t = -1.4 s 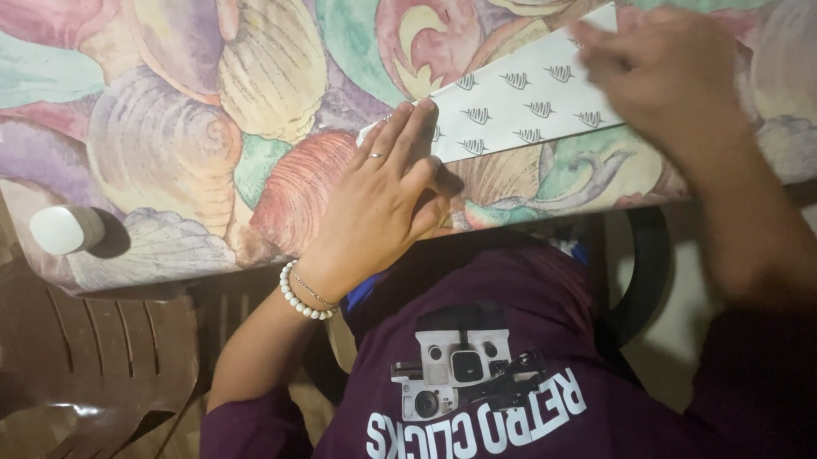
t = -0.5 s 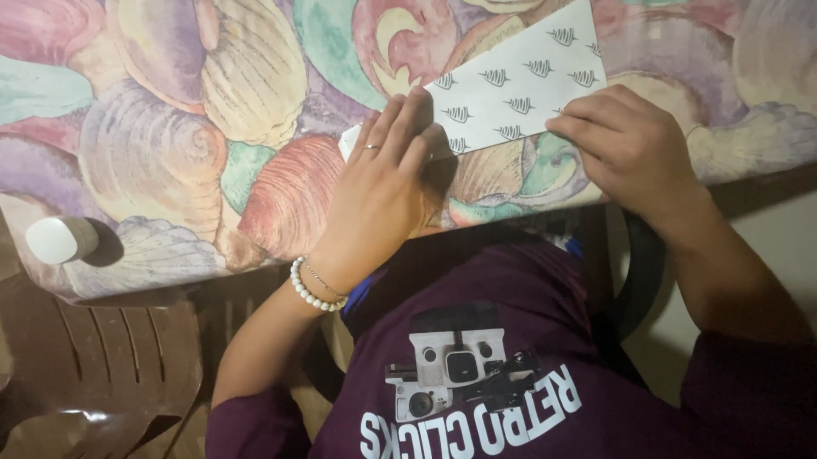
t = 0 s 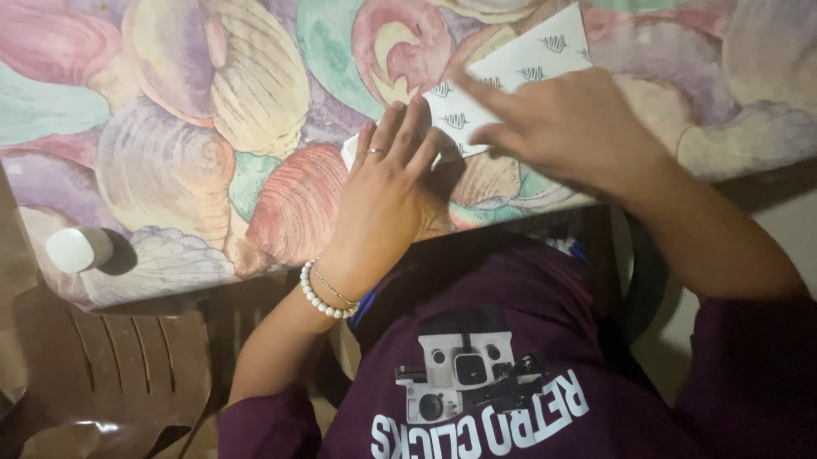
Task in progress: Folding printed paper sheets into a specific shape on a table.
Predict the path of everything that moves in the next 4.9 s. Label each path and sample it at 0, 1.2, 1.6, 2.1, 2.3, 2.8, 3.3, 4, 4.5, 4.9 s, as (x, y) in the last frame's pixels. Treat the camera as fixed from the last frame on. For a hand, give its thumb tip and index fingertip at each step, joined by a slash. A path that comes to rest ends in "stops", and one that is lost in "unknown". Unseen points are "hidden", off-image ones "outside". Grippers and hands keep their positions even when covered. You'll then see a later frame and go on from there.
folded printed paper wedge: (495, 97) (495, 104) (497, 103) (495, 104) (485, 106) (485, 102) (485, 104) (490, 101) (477, 110) (487, 106)
left hand: (413, 180)/(438, 137) (412, 176)/(428, 140) (386, 171)/(411, 135) (375, 173)/(394, 148) (373, 176)/(394, 148) (373, 175)/(392, 145) (418, 187)/(424, 166) (442, 203)/(437, 158) stops
right hand: (476, 148)/(461, 79) (531, 135)/(519, 133) (558, 130)/(532, 133) (555, 135)/(530, 139) (497, 131)/(475, 79) (530, 51)/(552, 60) (529, 144)/(513, 147) (534, 141)/(521, 125) (472, 82)/(489, 106) (550, 82)/(563, 75)

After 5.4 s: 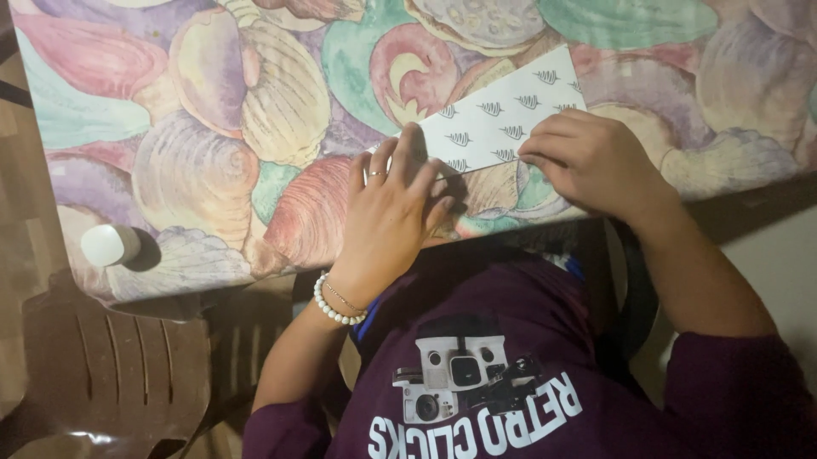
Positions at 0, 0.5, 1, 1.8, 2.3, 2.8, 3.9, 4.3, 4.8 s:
folded printed paper wedge: (490, 124) (486, 127) (489, 129) (485, 126) (489, 119) (454, 134) (449, 166) (467, 151) (464, 169)
left hand: (448, 196)/(432, 175) (433, 204)/(417, 157) (424, 220)/(426, 183) (432, 216)/(431, 172) (446, 209)/(432, 176) (449, 192)/(428, 170) (398, 189)/(392, 169) (395, 190)/(396, 174) (398, 155)/(394, 144)
right hand: (521, 158)/(523, 155) (525, 84)/(529, 91) (552, 88)/(568, 49) (545, 114)/(555, 97) (534, 161)/(516, 162) (472, 154)/(433, 122) (509, 112)/(518, 99) (557, 101)/(534, 67) unknown

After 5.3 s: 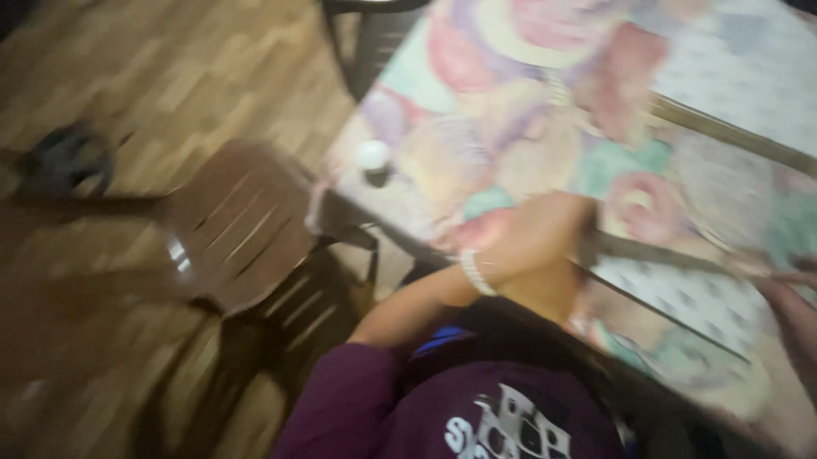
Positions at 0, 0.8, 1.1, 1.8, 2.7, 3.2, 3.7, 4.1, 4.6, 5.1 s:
folded printed paper wedge: (677, 291) (780, 240) outside outside stops
white printed paper sheet: (747, 70) (747, 70) (747, 70) outside outside outside outside outside outside (766, 262)
left hand: (591, 238)/(583, 241) (641, 169)/(645, 119) (669, 92)/(657, 77) (653, 60)/(655, 53) (669, 94)/(659, 99) (676, 94)/(688, 54) (676, 92)/(672, 96) (702, 85)/(689, 90) (646, 5)/(621, 50) (599, 223)/(604, 207)
right hand: (757, 286)/(773, 273) outside outside (739, 138)/(733, 124) (768, 130)/(746, 127) (751, 106)/(749, 104) (759, 106)/(759, 102) (754, 111)/(791, 78) (778, 127)/(772, 118) (614, 327)/(616, 310)

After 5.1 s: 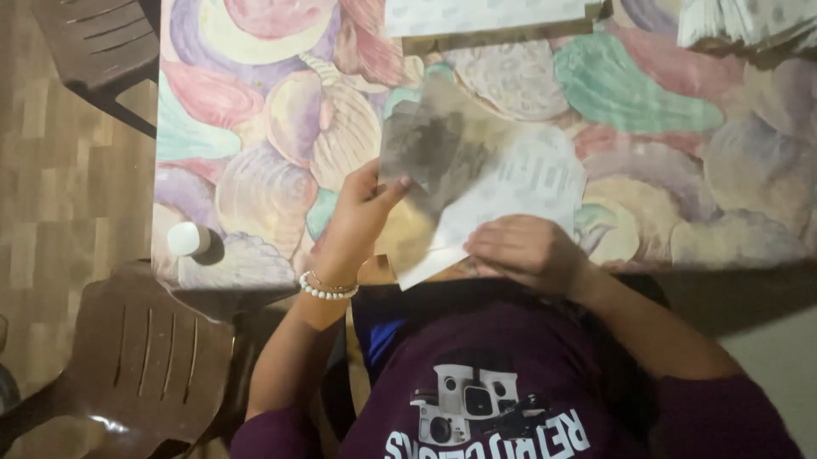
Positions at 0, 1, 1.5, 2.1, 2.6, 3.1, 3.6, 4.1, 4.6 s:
white printed paper sheet: (483, 179) (490, 160) (497, 167) (484, 163) (491, 172) (487, 154) (490, 184) (479, 168) (477, 163)
left hand: (413, 180)/(412, 162) (395, 189)/(397, 189) (384, 176)/(391, 158) (387, 178)/(401, 148) (372, 176)/(373, 162) (382, 168)/(386, 155) (374, 169)/(382, 168) (376, 169)/(391, 158) (379, 175)/(391, 169)
right hand: (472, 268)/(467, 251) (589, 190)/(645, 124) (572, 181)/(648, 115) (572, 173)/(648, 108) (580, 171)/(666, 119) (574, 178)/(666, 116) (624, 153)/(651, 120) (599, 179)/(621, 130) (566, 176)/(626, 121)

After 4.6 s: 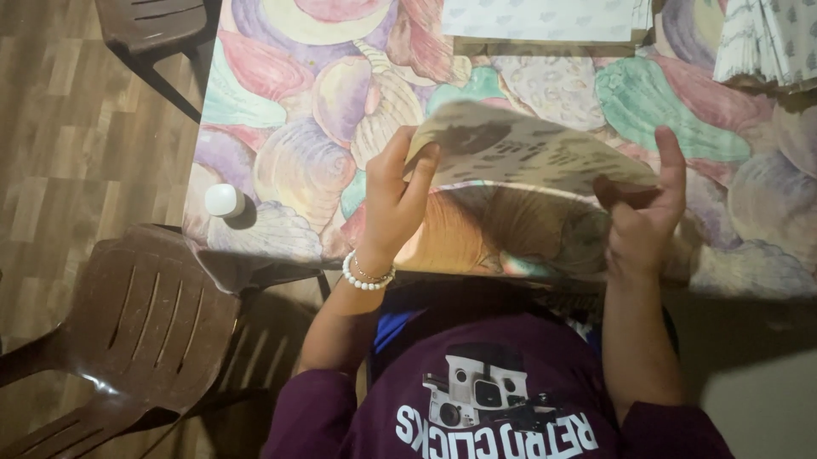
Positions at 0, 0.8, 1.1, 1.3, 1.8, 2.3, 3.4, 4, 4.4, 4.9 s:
white printed paper sheet: (523, 149) (522, 145) (526, 151) (521, 144) (516, 143) (501, 149) (499, 185) (497, 182) stops
left hand: (429, 147)/(440, 144) (429, 143)/(432, 150) (436, 146)/(445, 134) (435, 142)/(440, 142) (432, 142)/(438, 143) (433, 148)/(437, 149) (439, 110)/(448, 92) (435, 101)/(440, 100) (427, 99)/(436, 98) (436, 110)/(431, 114)
right hand: (597, 179)/(664, 132) (613, 183)/(657, 124) (617, 157)/(630, 130) (591, 178)/(623, 131) (568, 113)/(580, 103) (541, 112)/(550, 112) (490, 107)/(493, 116) (488, 112)/(483, 109) (505, 106)/(494, 115) (521, 123)/(488, 113)

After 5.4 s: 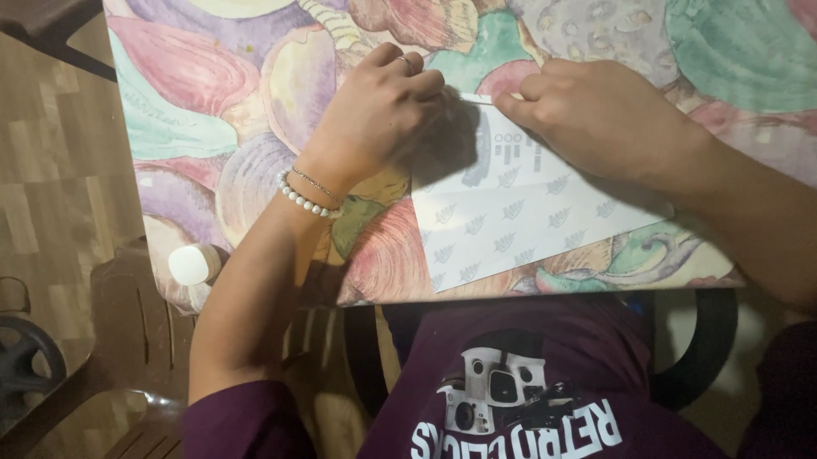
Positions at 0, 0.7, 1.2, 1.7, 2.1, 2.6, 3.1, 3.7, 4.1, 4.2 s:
white printed paper sheet: (526, 191) (526, 193) (529, 194) (549, 191) (544, 188) (538, 190) (540, 186) (545, 192) stops
left hand: (445, 100)/(423, 117) (428, 114)/(433, 104) (451, 140)/(486, 82) (494, 148)/(497, 95) (489, 145)/(494, 89) (491, 147)/(505, 97) (480, 138)/(514, 100) (533, 128)/(538, 111) (568, 155)/(567, 120) (554, 147)/(576, 99)
right hand: (552, 115)/(498, 101) (551, 100)/(467, 89) (516, 121)/(514, 127) (645, 122)/(623, 117) (636, 123)/(601, 113) (652, 136)/(593, 104) (653, 136)/(558, 103) (649, 140)/(560, 104) (669, 148)/(627, 133) (680, 149)/(631, 120)

